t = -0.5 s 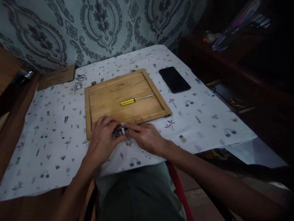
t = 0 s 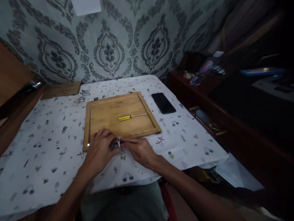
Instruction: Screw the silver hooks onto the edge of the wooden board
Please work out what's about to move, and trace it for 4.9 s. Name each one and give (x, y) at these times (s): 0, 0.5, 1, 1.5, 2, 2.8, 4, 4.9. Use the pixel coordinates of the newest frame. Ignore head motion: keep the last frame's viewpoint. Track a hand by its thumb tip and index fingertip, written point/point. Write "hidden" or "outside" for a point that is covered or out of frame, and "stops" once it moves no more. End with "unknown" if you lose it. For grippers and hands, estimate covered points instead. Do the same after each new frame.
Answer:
yellow-handled screwdriver: (131, 117) (128, 117) (135, 114) (127, 126) (125, 127) (123, 128) (111, 136) (105, 137)
right hand: (129, 146)/(121, 147) (130, 118)/(125, 114) (130, 114)/(129, 113) (124, 124)/(125, 125) (121, 125)/(123, 128) (119, 127)/(121, 128) (114, 118)/(110, 111) (109, 127)/(101, 118)

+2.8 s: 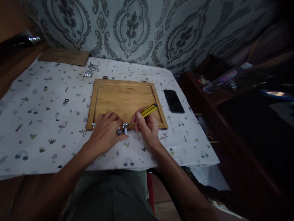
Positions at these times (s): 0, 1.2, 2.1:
yellow-handled screwdriver: (141, 115) (136, 120) (128, 120)
right hand: (137, 113)/(137, 115) (148, 100)/(139, 91) (134, 110)/(127, 96)

